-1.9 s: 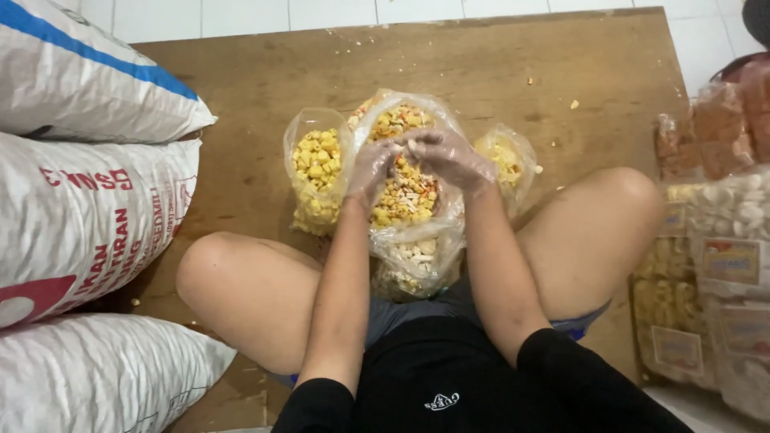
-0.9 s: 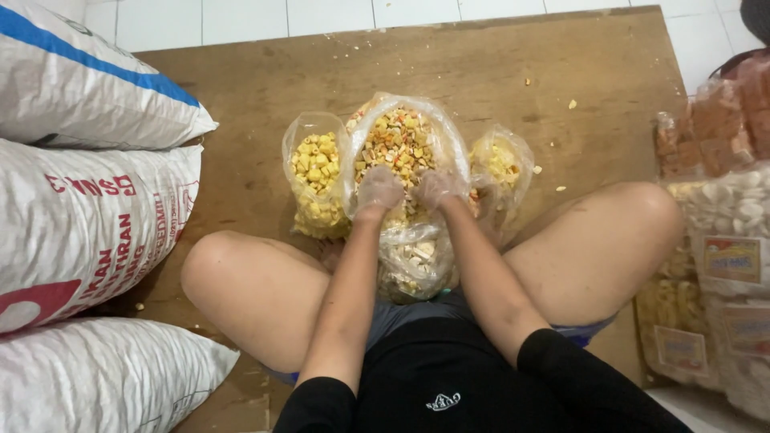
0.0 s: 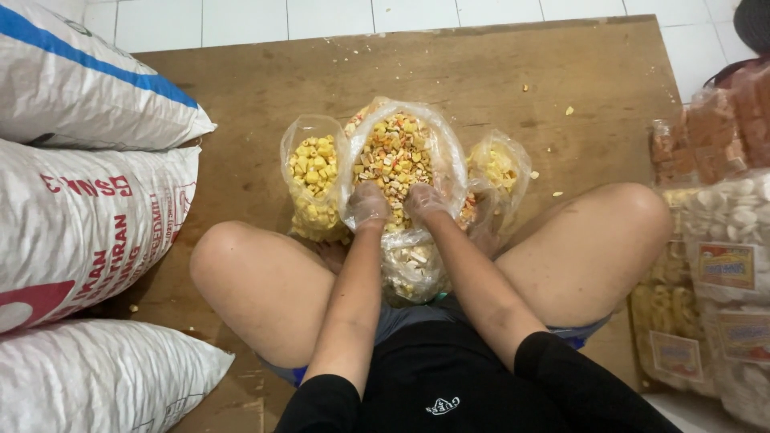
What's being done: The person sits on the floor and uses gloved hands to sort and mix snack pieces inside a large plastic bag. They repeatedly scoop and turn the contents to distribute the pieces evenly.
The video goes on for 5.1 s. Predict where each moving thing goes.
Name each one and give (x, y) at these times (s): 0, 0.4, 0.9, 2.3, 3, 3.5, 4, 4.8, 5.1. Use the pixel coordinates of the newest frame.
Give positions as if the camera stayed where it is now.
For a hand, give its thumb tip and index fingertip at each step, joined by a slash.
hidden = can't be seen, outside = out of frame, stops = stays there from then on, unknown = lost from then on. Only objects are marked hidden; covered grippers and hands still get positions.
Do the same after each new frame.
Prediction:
left hand: (380, 200)/(377, 200) (394, 157)/(390, 159) (387, 142)/(381, 137) (414, 150)/(405, 151) (403, 149)/(397, 151) (463, 182)/(457, 179) (483, 199)/(476, 200) (396, 199)/(393, 200) (394, 201)/(387, 202)
right hand: (404, 204)/(408, 203) (402, 172)/(411, 161) (422, 143)/(419, 133) (416, 143)/(419, 134) (424, 134)/(424, 131) (480, 133)/(486, 126) (469, 186)/(471, 183) (452, 152)/(454, 158) (403, 190)/(404, 191)

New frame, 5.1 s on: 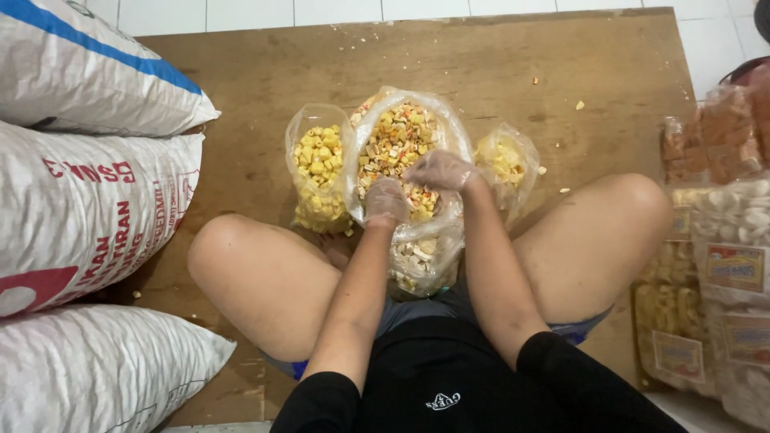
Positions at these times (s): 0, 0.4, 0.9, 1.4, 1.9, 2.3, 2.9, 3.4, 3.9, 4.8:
mixed snack pieces: (398, 154) (398, 154) (400, 151) (401, 152) (404, 161) (409, 165) (409, 165) (412, 164) (403, 167) (403, 167)
left hand: (402, 195)/(394, 196) (387, 193)/(386, 196) (391, 195)/(389, 196) (387, 191)/(387, 195) (396, 165)/(393, 172) (391, 136)/(400, 135) (399, 138)/(397, 132) (395, 135)/(396, 137) (401, 156)/(402, 160) (401, 153)/(402, 157)
right hand: (412, 185)/(413, 186) (407, 203)/(413, 207) (407, 205)/(414, 195) (406, 201)/(412, 194) (421, 175)/(419, 188) (422, 143)/(420, 143) (428, 141)/(428, 144) (432, 143)/(434, 142) (405, 158)/(407, 156) (495, 183)/(494, 185)

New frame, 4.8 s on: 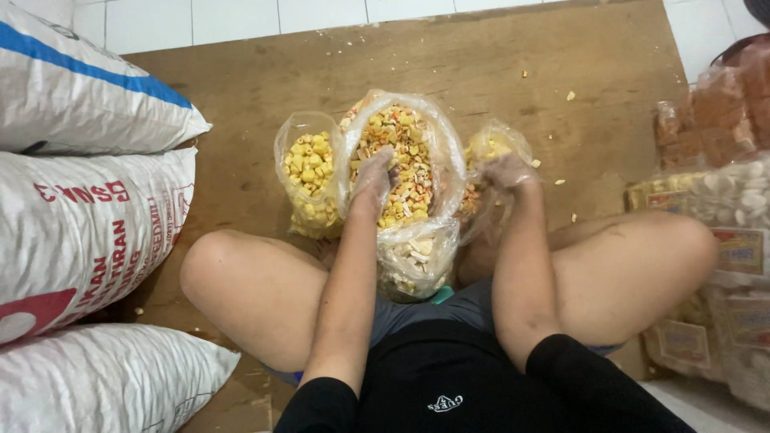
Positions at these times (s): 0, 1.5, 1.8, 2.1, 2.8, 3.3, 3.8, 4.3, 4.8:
left hand: (389, 152)/(390, 156) (381, 137)/(379, 144) (377, 144)/(373, 149) (367, 141)/(365, 144) (305, 133)/(310, 138) (308, 139)/(311, 140) (288, 128)/(288, 123) (322, 119)/(327, 108) (366, 118)/(375, 120)
right hand: (486, 177)/(485, 179) (413, 133)/(408, 127) (400, 192)/(396, 192) (410, 230)/(407, 229) (400, 158)/(390, 146) (371, 160)/(368, 135) (323, 149)/(324, 127) (341, 138)/(344, 130) (360, 149)/(368, 136)

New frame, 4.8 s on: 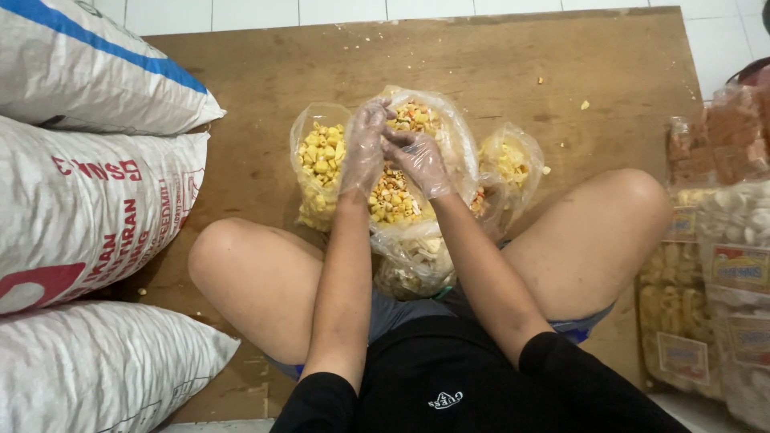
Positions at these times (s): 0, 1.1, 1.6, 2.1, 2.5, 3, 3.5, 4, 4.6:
mixed snack pieces: (403, 165) (403, 165) (401, 145) (402, 147) (409, 155) stops
left hand: (386, 114)/(394, 117) (402, 195)/(399, 184) (407, 188)/(401, 194) (404, 190)/(403, 192) (396, 156)/(399, 145) (384, 146)/(392, 141) (382, 148)/(390, 144) (398, 155)/(398, 156) (387, 146)/(398, 154)
right hand: (376, 145)/(383, 133) (371, 147)/(372, 133) (412, 183)/(417, 181) (415, 195)/(419, 192) (428, 156)/(433, 150) (434, 135)/(425, 130) (420, 136)/(402, 115) (379, 143)/(369, 134) (406, 174)/(399, 178)

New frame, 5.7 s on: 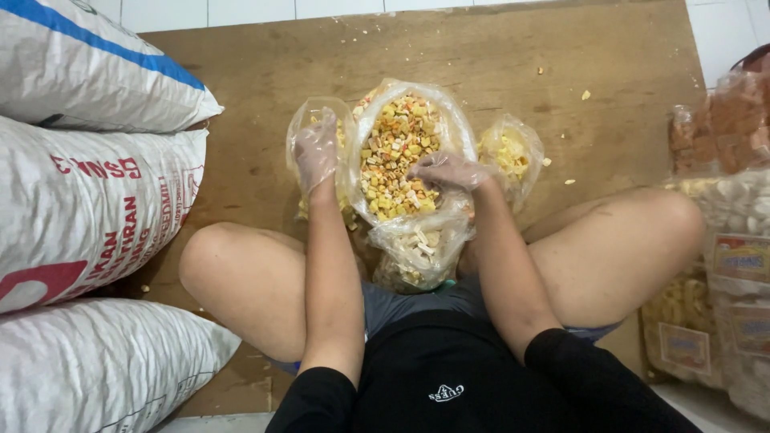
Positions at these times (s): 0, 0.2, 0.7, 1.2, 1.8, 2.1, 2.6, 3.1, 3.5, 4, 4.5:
handful of snack pieces: hidden hidden (367, 123) (385, 123) (410, 158) (400, 145) (384, 125) (392, 124) (393, 126) (393, 129) hidden
left hand: (341, 116)/(339, 136) (336, 120)/(326, 129) (343, 104)/(366, 105) (367, 108)/(382, 99) (409, 135)/(407, 140) (389, 135)/(399, 134) (358, 118)/(376, 104) (370, 112)/(380, 102) (388, 116)/(391, 104) (386, 118)/(392, 113) (381, 121)/(391, 122)
right hand: (413, 174)/(416, 182) (408, 172)/(411, 180) (435, 130)/(427, 117) (436, 127)/(428, 110) (412, 123)/(411, 110) (364, 147)/(360, 116) (383, 149)/(389, 124) (399, 131)/(400, 111) (407, 126)/(408, 113) (414, 118)/(421, 122) (350, 147)/(359, 124)

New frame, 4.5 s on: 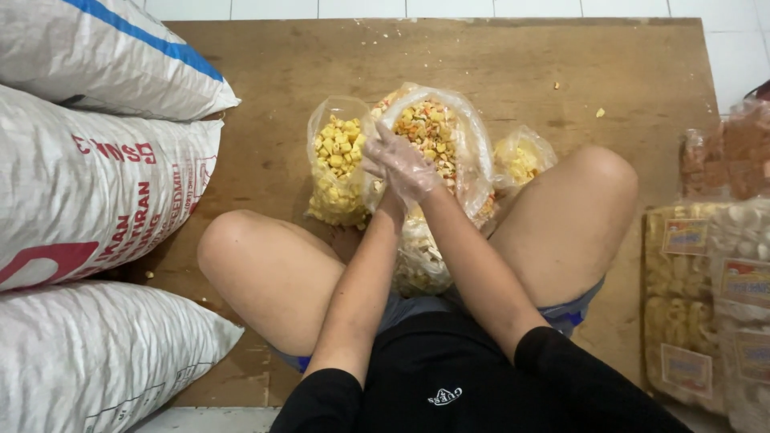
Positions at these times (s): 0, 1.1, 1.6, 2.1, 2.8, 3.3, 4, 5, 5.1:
left hand: (399, 128)/(409, 129) (419, 122)/(430, 127) (416, 129)/(424, 130) (405, 131)/(424, 133) (387, 125)/(414, 118) (389, 126)/(413, 118) (385, 119)/(413, 110) (423, 190)/(413, 193) (415, 197)/(406, 199)
right hand: (368, 152)/(377, 129) (424, 153)/(420, 143) (420, 153)/(417, 141) (389, 131)/(398, 98) (409, 162)/(415, 162) (429, 157)/(434, 155) (434, 224)/(435, 224) (492, 164)/(501, 185) (492, 167)/(502, 187)

